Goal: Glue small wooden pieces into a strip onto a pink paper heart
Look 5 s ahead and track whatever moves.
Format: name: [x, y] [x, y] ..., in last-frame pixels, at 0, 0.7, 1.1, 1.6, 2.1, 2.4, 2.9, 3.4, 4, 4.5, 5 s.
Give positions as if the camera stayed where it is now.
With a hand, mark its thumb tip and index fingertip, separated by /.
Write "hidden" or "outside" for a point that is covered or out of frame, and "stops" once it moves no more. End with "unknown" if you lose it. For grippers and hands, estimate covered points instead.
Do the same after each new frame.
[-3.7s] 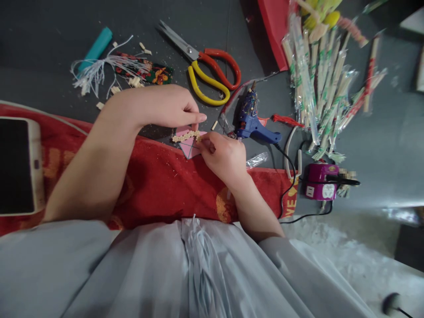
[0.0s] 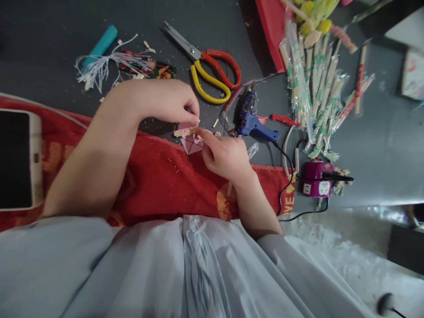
left hand: [189, 120]/[186, 129] [193, 120]/[189, 128] [191, 124]/[190, 130] [192, 125]/[193, 130] [193, 122]/[190, 132] [194, 121]/[190, 130] [193, 120]/[189, 130] [190, 112]/[190, 119] [185, 107]/[185, 110] [186, 109]/[184, 113] [190, 80]/[186, 89]
right hand: [208, 145]/[195, 130] [211, 142]/[207, 138] [201, 140]/[206, 137] [204, 139]/[205, 135] [205, 139]/[204, 135] [205, 139]/[204, 133] [207, 140]/[206, 132] [202, 162]/[186, 142] [217, 152]/[205, 124] [222, 159]/[210, 139] [215, 174]/[197, 164]

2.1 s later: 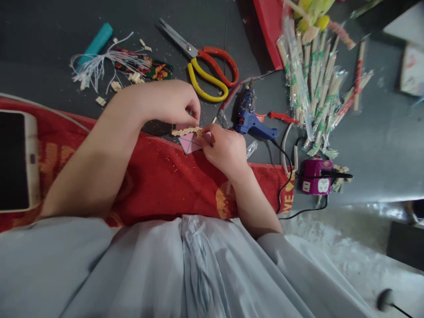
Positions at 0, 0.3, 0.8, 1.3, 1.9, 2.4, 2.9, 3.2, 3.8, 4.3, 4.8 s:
left hand: [191, 121]/[188, 131] [192, 120]/[188, 129] [191, 119]/[187, 128] [187, 110]/[188, 118] [182, 105]/[182, 108] [183, 108]/[182, 112] [186, 78]/[183, 87] [173, 79]/[183, 93] [152, 79]/[168, 88] [147, 97]/[154, 103] [150, 109]/[157, 109]
right hand: [203, 138]/[203, 134] [204, 138]/[202, 132] [205, 139]/[204, 131] [200, 161]/[184, 141] [215, 151]/[203, 123] [220, 158]/[208, 137] [213, 172]/[195, 163] [211, 180]/[189, 178] [216, 145]/[198, 145] [229, 127]/[212, 126] [236, 123]/[218, 118]

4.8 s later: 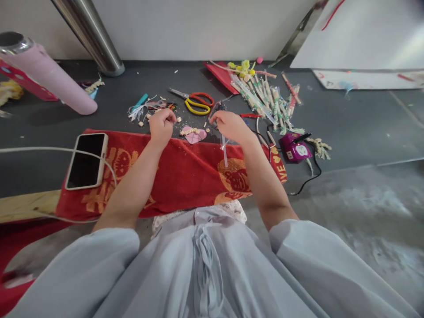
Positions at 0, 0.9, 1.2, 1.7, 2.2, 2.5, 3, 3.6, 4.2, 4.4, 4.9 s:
blue hot glue gun: [218, 110] [218, 110] [218, 110] [225, 116] [225, 117] [225, 118] [233, 114] [226, 120] [227, 118] [237, 113] [258, 104]
clear plastic wrapper with red print: [213, 110] [213, 110] [213, 110] [213, 110] [213, 110] [213, 110] [224, 102] [213, 111] stops
left hand: [168, 125]/[172, 122] [181, 129]/[187, 129] [180, 129]/[187, 129] [179, 128]/[186, 129] [172, 121]/[180, 122] [172, 121]/[181, 122] [173, 123]/[182, 124] [188, 125]/[197, 125] [199, 121]/[211, 117] stops
right hand: [219, 120]/[209, 123] [221, 125]/[216, 126] [229, 120]/[226, 123] [237, 123]/[234, 115] [234, 127]/[232, 119] [236, 128]/[231, 119] [242, 126]/[238, 116] [236, 128]/[231, 120] [236, 128]/[233, 118] [244, 124]/[242, 113] [258, 119]/[261, 106]

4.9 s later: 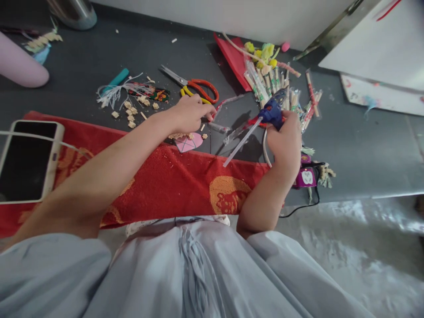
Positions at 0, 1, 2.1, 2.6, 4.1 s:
blue hot glue gun: [272, 112] [235, 130] stops
left hand: [198, 121]/[213, 119] [176, 123]/[194, 115] [178, 128]/[190, 122] [174, 124]/[188, 118] [173, 126]/[187, 123]
right hand: [266, 130]/[273, 113] [194, 140]/[196, 140] stops

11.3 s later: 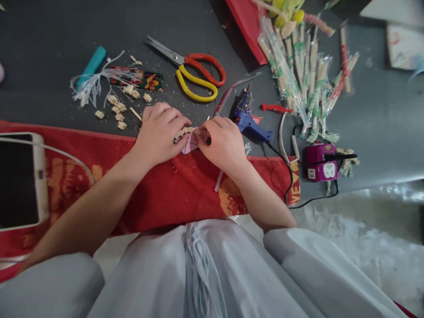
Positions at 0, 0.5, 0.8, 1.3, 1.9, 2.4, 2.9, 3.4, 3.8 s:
blue hot glue gun: [245, 119] [245, 119] [241, 118] [251, 114] [260, 99] [230, 114] [225, 115] stops
strip of glued wooden pieces: [185, 132] [179, 129] [178, 128] [176, 126] [177, 128] [176, 124] stops
left hand: [189, 132]/[190, 129] [184, 128]/[184, 126] [184, 127]/[184, 126] [181, 126]/[180, 125] [181, 126]/[180, 127] [180, 122]/[177, 126] [178, 122]/[178, 125] stops
right hand: [203, 132]/[200, 137] [229, 121]/[230, 117] [249, 130]/[252, 119] [256, 128]/[256, 115] [240, 117]/[247, 124] [221, 130]/[230, 145] [218, 129]/[230, 147] [217, 128]/[230, 143] [217, 129]/[233, 143]

